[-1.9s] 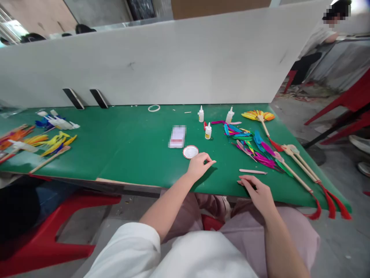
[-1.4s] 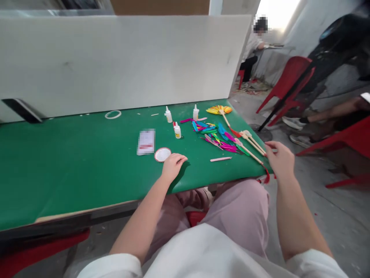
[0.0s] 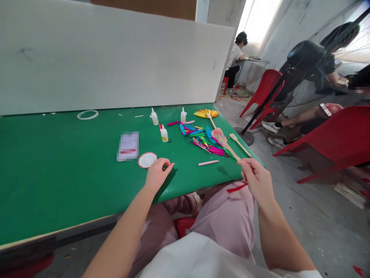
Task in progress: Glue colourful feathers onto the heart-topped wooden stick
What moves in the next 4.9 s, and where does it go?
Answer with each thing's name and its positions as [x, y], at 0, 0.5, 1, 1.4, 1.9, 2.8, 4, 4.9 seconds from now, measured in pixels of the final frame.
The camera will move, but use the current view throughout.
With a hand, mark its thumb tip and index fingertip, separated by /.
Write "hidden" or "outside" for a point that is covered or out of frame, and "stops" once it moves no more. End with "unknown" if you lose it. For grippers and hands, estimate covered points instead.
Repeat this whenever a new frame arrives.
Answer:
heart-topped wooden stick with red tassel: [230, 153] [230, 153] [230, 153] [233, 152] [239, 148] [230, 145] [177, 155] [177, 155]
heart-topped wooden stick with red tassel: [230, 149] [228, 150] [239, 148] stops
left hand: [173, 164]/[169, 168] [173, 164]/[167, 169] [172, 163]/[173, 163] [171, 163]/[174, 162] [174, 165]/[171, 166] [175, 166]/[176, 168] [150, 139]/[149, 129] [151, 130]/[154, 124]
right hand: [243, 162]/[238, 164] [244, 163]/[239, 165] [248, 154]/[246, 158] [237, 158]/[237, 159] [241, 156]/[242, 156] [235, 160]/[235, 159] [183, 155]/[182, 153] [183, 154]/[180, 154]

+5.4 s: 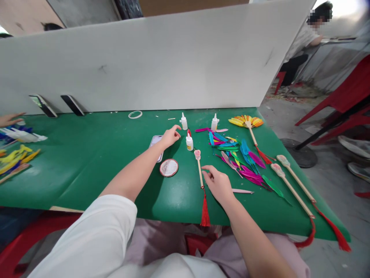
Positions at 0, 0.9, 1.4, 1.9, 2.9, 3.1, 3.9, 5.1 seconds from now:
left hand: [178, 137]/[182, 130] [177, 130]/[180, 127] [167, 141]/[170, 136] [183, 142]/[189, 138] [186, 137]/[189, 138] [186, 133]/[187, 133] [226, 135]/[225, 137] [224, 140]/[223, 143]
right hand: [204, 173]/[201, 170] [204, 173]/[201, 170] [203, 174]/[201, 172] [203, 174]/[201, 174] [203, 175]/[199, 175] [203, 176]/[199, 175] [254, 156]/[251, 155] [268, 154]/[262, 154]

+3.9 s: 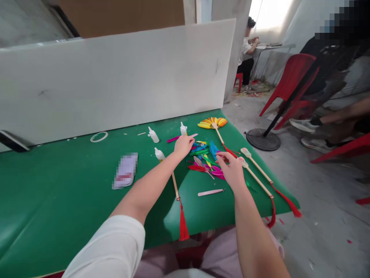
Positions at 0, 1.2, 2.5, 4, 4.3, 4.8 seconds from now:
bright blue feather: [213, 150] [213, 150] [213, 150] [213, 150] [229, 144] [237, 141]
left hand: [194, 141]/[195, 143] [192, 146]/[192, 149] [189, 141]/[189, 143] [215, 157]/[217, 153] [223, 158]/[224, 157] [226, 157]/[229, 154]
right hand: [218, 157]/[216, 155] [227, 153]/[225, 153] [225, 162]/[227, 160] [228, 167]/[225, 158] [233, 159]/[232, 152] [237, 155]/[237, 149]

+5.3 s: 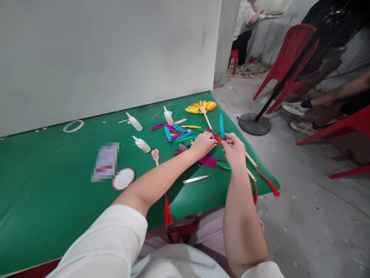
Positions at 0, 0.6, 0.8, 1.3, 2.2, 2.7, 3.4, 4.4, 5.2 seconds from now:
bright blue feather: [222, 126] [222, 125] [220, 125] [216, 127] [213, 128] [212, 130] stops
left hand: [217, 144]/[216, 144] [203, 132]/[203, 134] [193, 129]/[192, 132] [134, 112]/[135, 115] [139, 123]/[143, 122] [133, 145]/[135, 146] [136, 138]/[140, 134] [147, 129]/[151, 125] [146, 128]/[147, 129]
right hand: [222, 141]/[223, 134] [222, 141]/[223, 134] [222, 141]/[222, 134] [218, 142]/[219, 136] [217, 143]/[217, 137] [215, 145]/[215, 139] stops

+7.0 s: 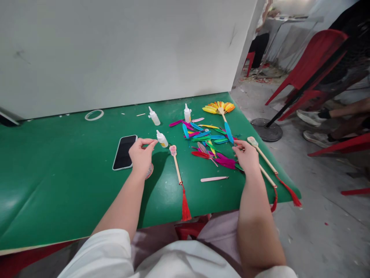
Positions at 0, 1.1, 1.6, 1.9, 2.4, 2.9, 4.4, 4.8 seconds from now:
bright blue feather: [229, 133] [219, 143] stops
left hand: [157, 141]/[153, 143] [158, 142]/[156, 144] [157, 141]/[158, 143] [154, 140]/[157, 137] [156, 141]/[158, 137] [156, 142]/[157, 136] [157, 141]/[159, 139] [168, 147]/[166, 149]
right hand: [234, 148]/[233, 142] [249, 143]/[245, 141] [248, 140]/[245, 141] [249, 142]/[247, 143] [249, 143]/[248, 141] [253, 143]/[250, 142] [250, 143]/[250, 142] [235, 138]/[234, 140]

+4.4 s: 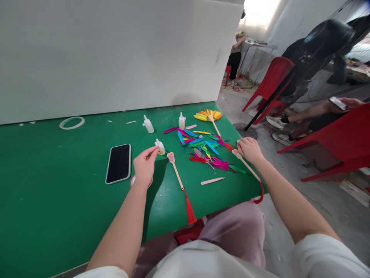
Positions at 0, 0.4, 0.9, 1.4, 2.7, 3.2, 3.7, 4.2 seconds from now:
left hand: [158, 150]/[158, 147] [169, 155]/[167, 157] [186, 162]/[187, 160] [188, 167]/[187, 153] [183, 165]/[184, 162] [182, 163]/[186, 159] [181, 161]/[183, 158] [179, 161]/[177, 154]
right hand: [238, 146]/[238, 146] [228, 143]/[226, 145] [189, 163]/[187, 164] [190, 167]/[185, 166] [196, 138]/[193, 137] [188, 131]/[184, 130] [192, 126]/[192, 127] [179, 157]/[177, 159]

